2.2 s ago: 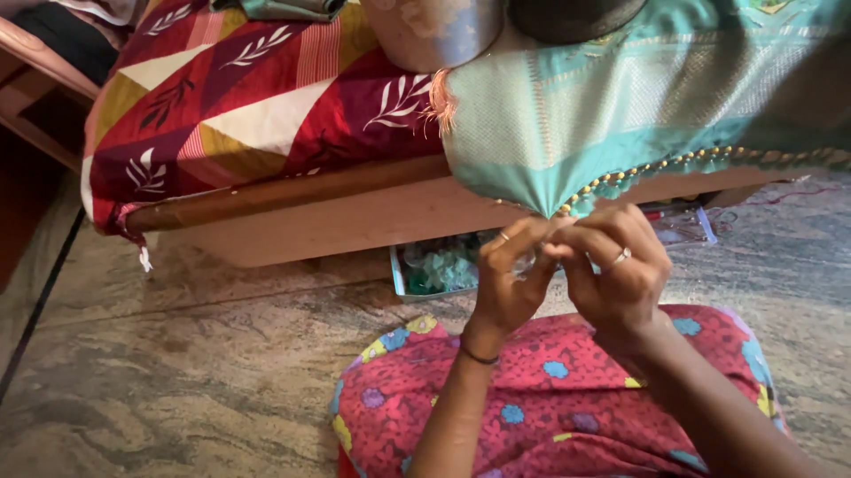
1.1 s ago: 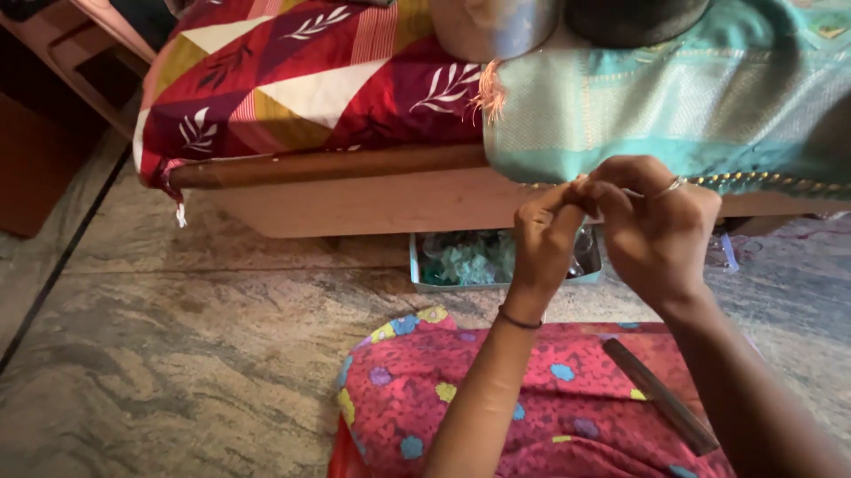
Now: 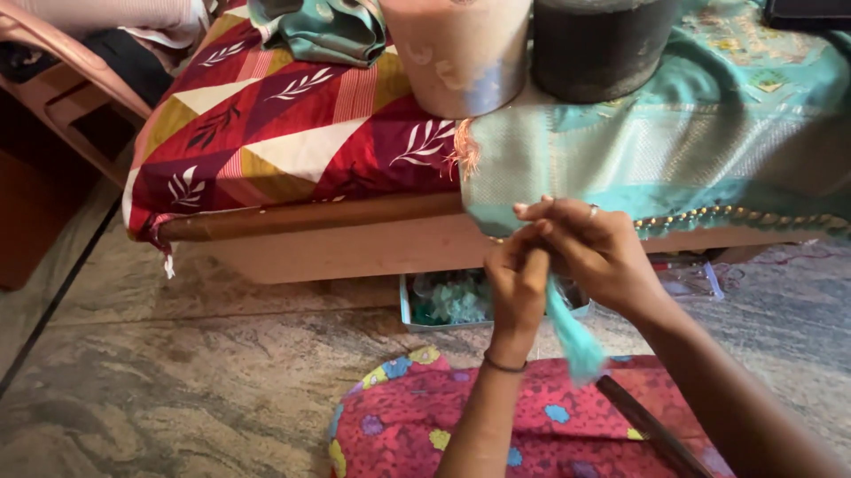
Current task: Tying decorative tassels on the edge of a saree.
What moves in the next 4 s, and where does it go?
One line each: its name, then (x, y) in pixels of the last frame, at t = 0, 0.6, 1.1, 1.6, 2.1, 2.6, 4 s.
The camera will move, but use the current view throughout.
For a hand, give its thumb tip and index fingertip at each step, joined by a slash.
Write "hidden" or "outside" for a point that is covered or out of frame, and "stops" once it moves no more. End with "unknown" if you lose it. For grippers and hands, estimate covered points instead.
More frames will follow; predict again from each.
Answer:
teal silk thread bundle: (569, 325) (550, 290) (563, 270) (559, 197) (554, 177) (564, 171) (549, 296)
teal saree with beaded edge: (638, 153) (644, 153) (679, 149) (689, 149) (682, 146) (642, 163) (640, 153)
left hand: (542, 243)/(554, 221) (535, 245)/(553, 218) (550, 249)/(562, 266) (546, 252)/(559, 270) (541, 261)/(559, 273) (543, 272)/(534, 234) (542, 283)/(533, 283)
right hand: (546, 225)/(531, 219) (546, 217)/(527, 216) (563, 139)/(547, 139) (588, 22)/(571, 31) (578, 3)/(566, 18) (598, 0)/(583, 32) (565, 278)/(554, 281)

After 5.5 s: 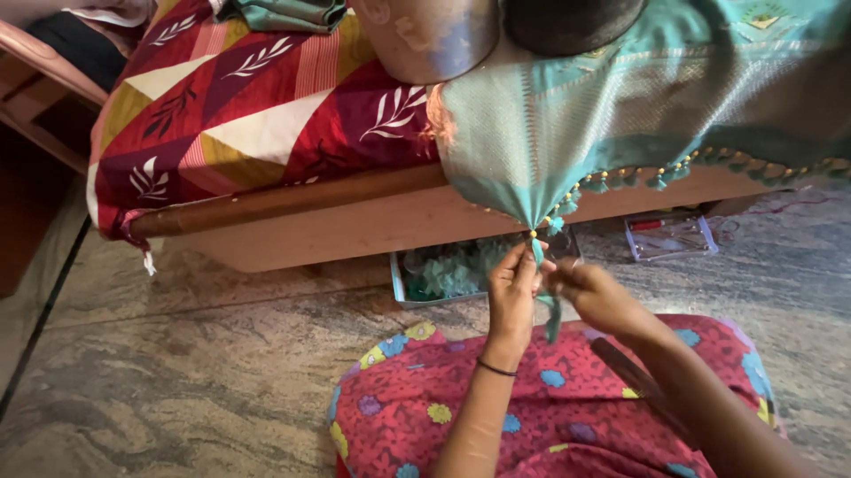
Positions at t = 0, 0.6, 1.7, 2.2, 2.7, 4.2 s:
dark brown comb: (636, 381) hidden (581, 244) (594, 271) (637, 251) (645, 270)
left hand: (530, 251)/(545, 247) (534, 237)/(544, 226) (526, 228)/(544, 232) (524, 225)/(542, 230) (530, 229)/(530, 221) (539, 244)/(549, 239)
right hand: (552, 279)/(542, 283) (542, 249)/(534, 246) (595, 251)/(573, 232) (608, 270)/(588, 257) (576, 229)/(559, 222) (595, 266)/(557, 258)

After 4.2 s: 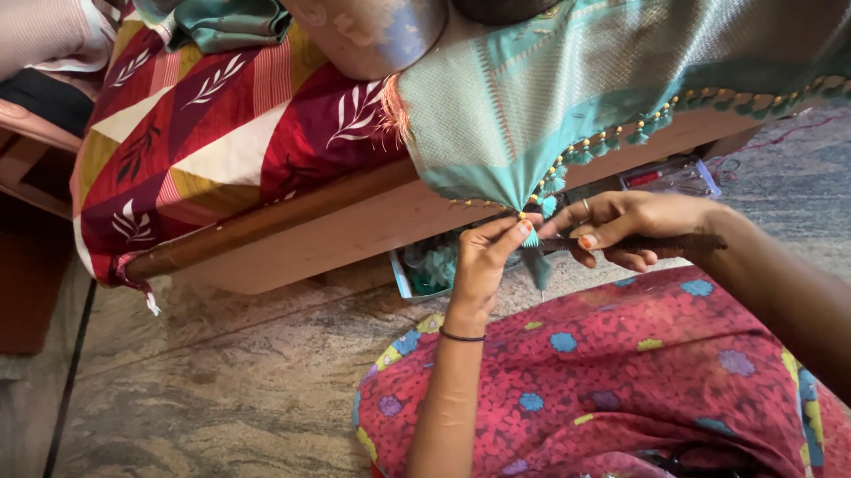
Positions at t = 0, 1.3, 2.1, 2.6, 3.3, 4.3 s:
teal silk thread bundle: (535, 258) (522, 254) (519, 252) (520, 242) (523, 232) (525, 240)
dark brown comb: (625, 243) (548, 216) (611, 239) (635, 325) (582, 343) (582, 343)
left hand: (525, 227)/(535, 221) (504, 213)/(521, 210) (509, 220)/(522, 217) (517, 230)/(529, 228) (508, 243)/(514, 226) (521, 236)/(527, 229)
right hand: (584, 242)/(546, 239) (571, 235)/(540, 217) (564, 237)/(542, 239) (606, 304)/(595, 295) (526, 244)/(514, 246) (397, 79)/(393, 68)

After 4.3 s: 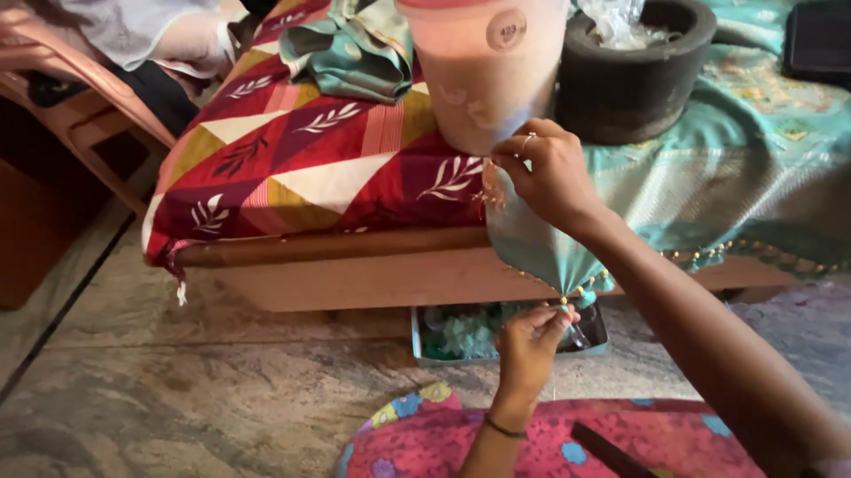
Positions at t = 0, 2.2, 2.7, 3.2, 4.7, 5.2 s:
teal silk thread bundle: (569, 323) (562, 318) (564, 331) (560, 316) (567, 314) (566, 340)
thin copper-gold thread: (489, 165) hidden outside hidden hidden (568, 310)
left hand: (567, 318)/(572, 313) (560, 304)/(568, 303) (555, 301)/(563, 300) (551, 301)/(559, 299) (568, 300)/(571, 305) (560, 309)/(571, 309)

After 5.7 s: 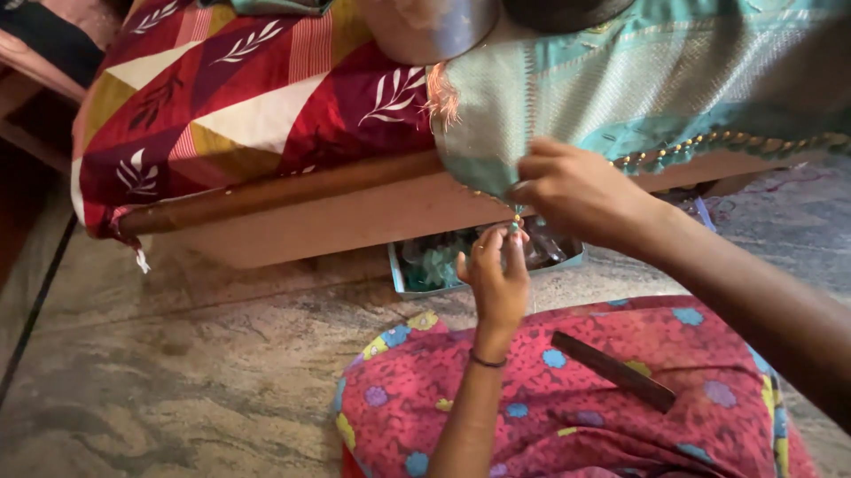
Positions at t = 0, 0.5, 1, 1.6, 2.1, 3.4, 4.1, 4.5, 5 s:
teal silk thread bundle: (519, 247) (517, 253) (514, 246) (521, 255) (516, 263) (508, 250) (521, 258) (528, 262) (520, 237)
thin copper-gold thread: (517, 215) (511, 224) (518, 230) (518, 232) (519, 233) (499, 227) (515, 227) (522, 228) (525, 224)
left hand: (522, 237)/(527, 238) (512, 241)/(515, 239) (513, 242)/(515, 239) (518, 240)/(520, 237) (508, 240)/(518, 239) (506, 239)/(502, 235) (520, 239)/(514, 235) (522, 236)/(519, 242) (523, 236)/(515, 235)
right hand: (526, 219)/(513, 208) (519, 229)/(509, 216) (558, 248)/(533, 236) (534, 239)/(523, 224) (568, 257)/(541, 245) (495, 226)/(493, 215) (541, 243)/(526, 233) (534, 219)/(533, 222) (532, 222)/(528, 226)

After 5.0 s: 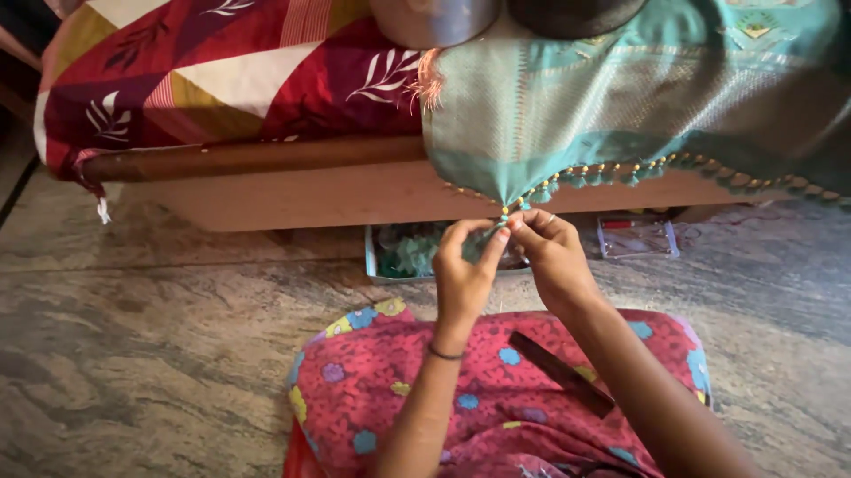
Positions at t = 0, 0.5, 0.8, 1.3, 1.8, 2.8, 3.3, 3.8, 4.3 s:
teal silk thread bundle: (500, 235) (507, 252) (503, 263) (505, 241) (508, 254) (505, 256) (504, 257) (500, 250) (508, 254)
left hand: (503, 235)/(495, 233) (499, 222)/(497, 219) (507, 232)/(507, 227) (501, 227)/(497, 226) (493, 218)/(490, 222) (500, 224)/(495, 216) (491, 224)/(490, 224) stops
right hand: (513, 223)/(509, 226) (530, 226)/(527, 226) (521, 227)/(524, 224) (514, 233)/(513, 219) (520, 234)/(522, 235) (510, 220)/(505, 211) (507, 238)/(505, 230) (509, 225)/(509, 208) (516, 226)/(516, 218)

